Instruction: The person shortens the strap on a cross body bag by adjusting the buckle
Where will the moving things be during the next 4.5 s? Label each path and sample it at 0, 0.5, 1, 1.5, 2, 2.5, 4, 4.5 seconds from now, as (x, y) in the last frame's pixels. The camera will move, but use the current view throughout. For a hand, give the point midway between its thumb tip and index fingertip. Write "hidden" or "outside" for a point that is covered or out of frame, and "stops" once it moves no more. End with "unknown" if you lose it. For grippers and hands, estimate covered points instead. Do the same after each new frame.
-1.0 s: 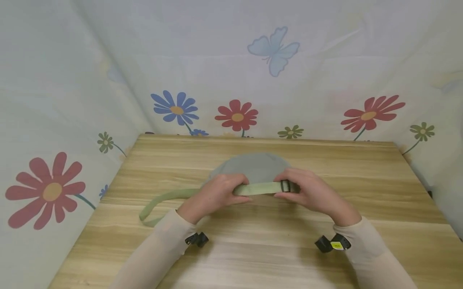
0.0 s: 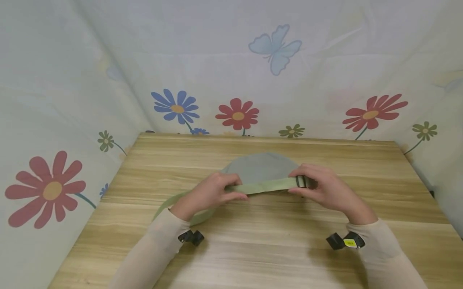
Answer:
left hand: (238, 195) (234, 196) (234, 197) (231, 198) (226, 203) (229, 195) (217, 196) (212, 196)
right hand: (284, 185) (288, 183) (287, 183) (287, 183) (294, 183) (299, 182) (301, 180) (306, 177)

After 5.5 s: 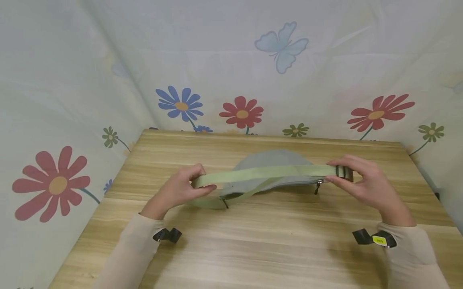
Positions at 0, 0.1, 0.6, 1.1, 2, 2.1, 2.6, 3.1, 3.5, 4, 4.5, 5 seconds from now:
left hand: (205, 186) (203, 187) (225, 194) (242, 194) (226, 187) (225, 186) (212, 188) (203, 191) (202, 187) (202, 187) (201, 182) (201, 193)
right hand: (319, 174) (320, 174) (313, 177) (311, 176) (315, 178) (316, 178) (329, 178) (342, 180) (344, 178) (344, 180) (336, 185) (326, 197)

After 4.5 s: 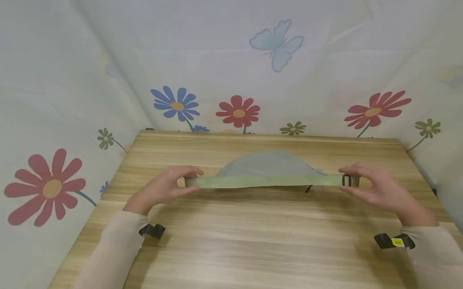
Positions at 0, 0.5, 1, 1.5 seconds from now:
left hand: (197, 183) (198, 193) (200, 196) (199, 198)
right hand: (333, 183) (324, 195) (320, 202) (318, 202)

